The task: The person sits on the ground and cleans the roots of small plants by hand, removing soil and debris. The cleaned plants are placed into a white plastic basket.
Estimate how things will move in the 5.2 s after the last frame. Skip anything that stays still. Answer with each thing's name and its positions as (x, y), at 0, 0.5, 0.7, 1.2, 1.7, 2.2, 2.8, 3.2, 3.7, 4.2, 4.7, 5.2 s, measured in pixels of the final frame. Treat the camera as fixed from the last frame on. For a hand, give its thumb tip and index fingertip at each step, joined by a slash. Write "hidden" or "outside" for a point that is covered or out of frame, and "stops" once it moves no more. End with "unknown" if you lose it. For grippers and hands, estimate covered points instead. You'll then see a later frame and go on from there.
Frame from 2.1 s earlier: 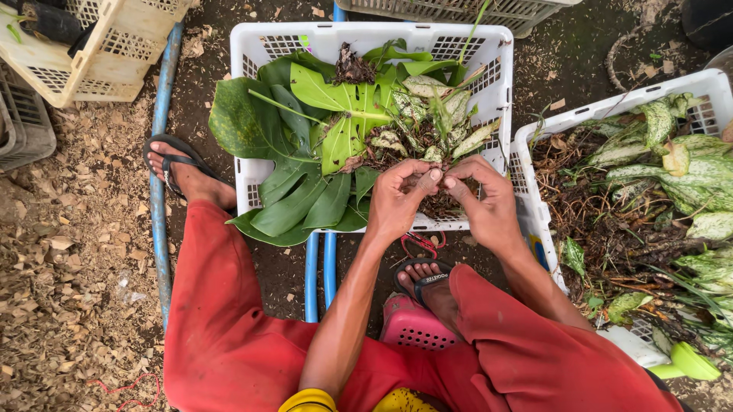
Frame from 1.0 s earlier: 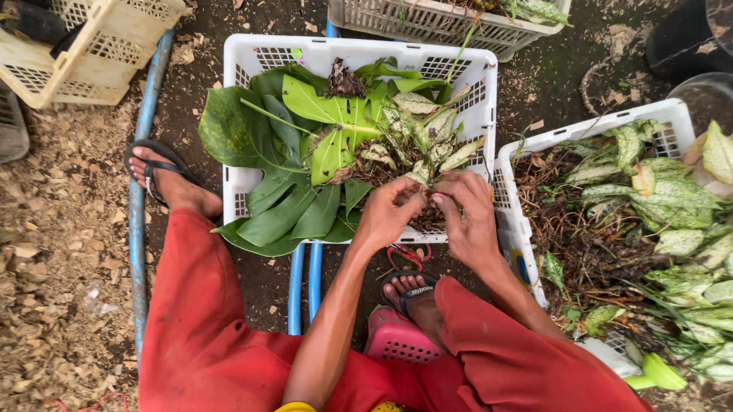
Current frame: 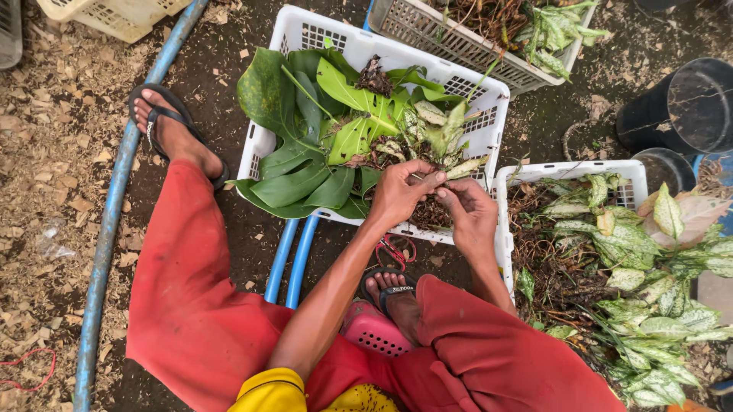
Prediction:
small speckled-leaf plant with thin brown root: (444, 167) (449, 168) (449, 171) (446, 176) (440, 179) (444, 172) (447, 186) (446, 187) (448, 186) (448, 179) (452, 183) (461, 189)
left hand: (444, 177)/(438, 178) (450, 183)/(445, 172) (449, 175)/(441, 173) (444, 184)/(442, 171) (443, 193)/(438, 185) (441, 175)/(434, 169) (445, 194)/(443, 184) (446, 193)/(441, 188) (448, 193)/(442, 187) (443, 181)/(446, 173) (444, 187)/(447, 179) (452, 198)/(447, 180)
right hand: (441, 195)/(445, 186) (450, 193)/(453, 189) (449, 194)/(452, 192) (450, 193)/(452, 191) (449, 185)/(453, 173) (446, 195)/(453, 175) (461, 186)/(455, 181) (458, 183)/(460, 183) (461, 182)/(462, 182) (461, 185)/(463, 179) (464, 186)/(462, 184) (486, 184)/(485, 187)

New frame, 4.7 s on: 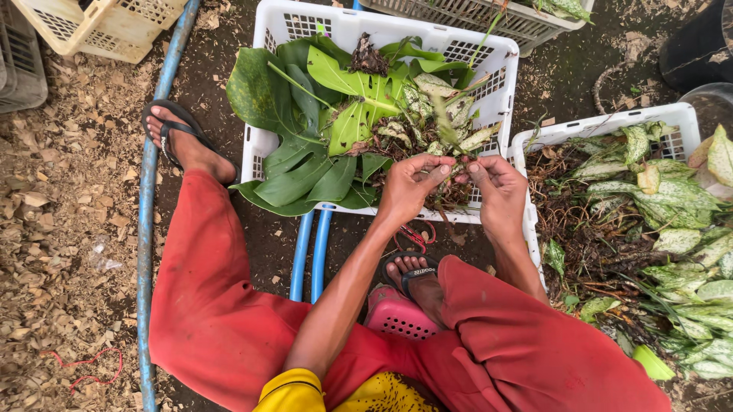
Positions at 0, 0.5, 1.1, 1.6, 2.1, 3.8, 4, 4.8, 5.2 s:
small speckled-leaf plant with thin brown root: (457, 165) (466, 171) (452, 167) (453, 175) (460, 175) (488, 48) hidden hidden hidden
left hand: (448, 170)/(451, 161) (456, 182)/(450, 163) (446, 178)/(451, 174) (446, 179)/(452, 176) (459, 183)/(457, 177) (421, 151)/(425, 147) (428, 156)/(429, 146) stops
right hand: (470, 166)/(467, 165) (493, 161)/(492, 164) (464, 169)/(466, 167) (476, 164)/(477, 156) (476, 159)/(474, 158) (489, 46)/(487, 52) unknown

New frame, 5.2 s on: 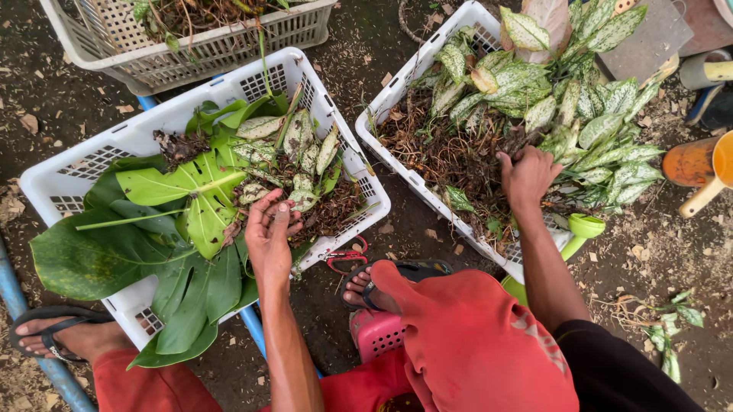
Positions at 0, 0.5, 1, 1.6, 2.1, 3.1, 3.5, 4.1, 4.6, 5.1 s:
speckled-leaf plant with thick curved brown root: (515, 149) (470, 132) (277, 184) (247, 209) (263, 217) (271, 220) (273, 223) (270, 217) (261, 215) (277, 209)
left hand: (284, 207)/(278, 194) (292, 207)/(290, 192) (242, 214)/(241, 197) (257, 220)/(247, 204) (270, 223)/(253, 209) (279, 231)/(272, 218) (275, 233)/(271, 218) (273, 228)/(254, 207) (279, 217)/(269, 203) (284, 214)/(278, 208)
right hand: (500, 156)/(516, 162) (482, 145)/(478, 139) (306, 181)/(300, 177) (246, 233)/(248, 208) (260, 222)/(264, 211) (285, 220)/(279, 206) (292, 223)/(287, 215) (297, 212)/(293, 207) (291, 221)/(283, 208) (300, 195)/(297, 190)

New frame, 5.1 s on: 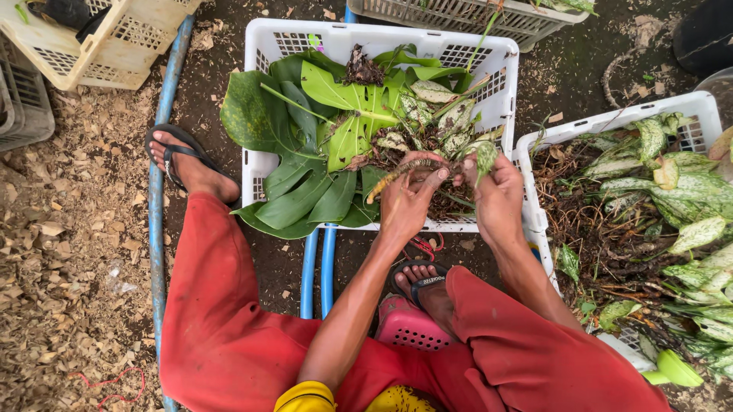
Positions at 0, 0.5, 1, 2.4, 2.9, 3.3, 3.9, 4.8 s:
left hand: (443, 173)/(436, 165) (437, 172)/(436, 164) (437, 176)/(437, 163) (429, 164)/(444, 156) (431, 169)/(446, 161) (422, 164)/(443, 155) (429, 165)/(446, 158) (423, 165)/(434, 156)
right hand: (467, 165)/(468, 159) (459, 176)/(464, 169) (457, 185)/(459, 169) (455, 173)/(454, 173) (447, 191)/(449, 182) (443, 185)/(442, 177) (441, 189)/(442, 185) (446, 176)/(448, 173)

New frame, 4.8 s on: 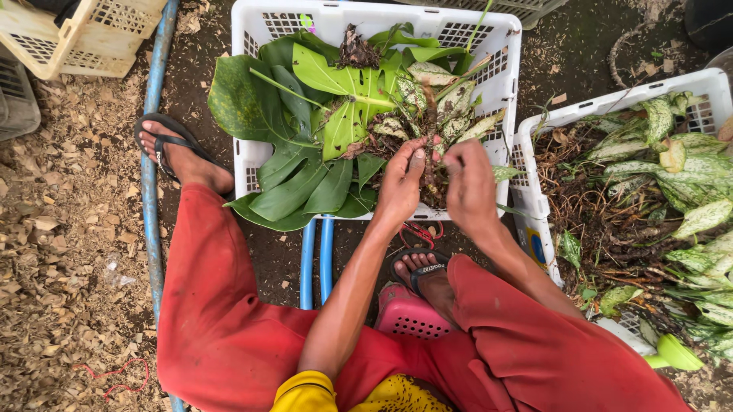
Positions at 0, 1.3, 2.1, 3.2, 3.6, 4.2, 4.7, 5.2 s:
speckled-leaf plant with thick curved brown root: (434, 151) (434, 142) (433, 143) (426, 145) (451, 151) (450, 161) (459, 157) (456, 172)
left hand: (422, 149)/(434, 139) (432, 149)/(423, 135) (434, 153)/(430, 138) (419, 144)/(426, 134) (433, 153)/(435, 146) (445, 165)/(433, 145) (419, 196)/(411, 123) (451, 170)/(445, 163)
right hand: (447, 160)/(448, 157) (450, 166)/(452, 162) (443, 177)/(447, 168) (451, 165)/(463, 158) (466, 153)/(470, 151) (480, 154)/(492, 143) (506, 147)/(523, 135) (467, 164)/(478, 149)

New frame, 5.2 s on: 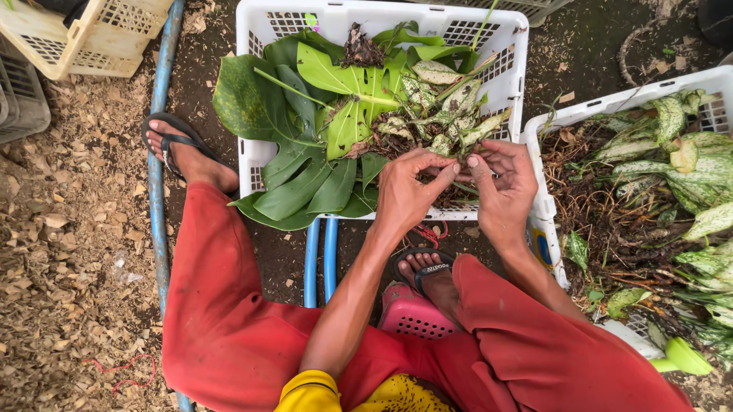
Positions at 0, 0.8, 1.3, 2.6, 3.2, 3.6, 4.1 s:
speckled-leaf plant with thick curved brown root: (460, 169) (460, 172) (453, 168) (445, 156) (452, 156) (454, 153) (459, 155)
left hand: (455, 168)/(449, 160) (451, 175)/(446, 160) (448, 171)/(445, 158) (435, 154)/(434, 144) (448, 159)/(446, 150) (446, 156)/(443, 148) (450, 162)/(447, 153)
right hand: (471, 161)/(483, 146) (478, 159)/(485, 142) (464, 166)/(467, 153) (452, 176)/(447, 169) (457, 175)/(460, 169) (463, 159)/(462, 156) (464, 161)/(469, 160)

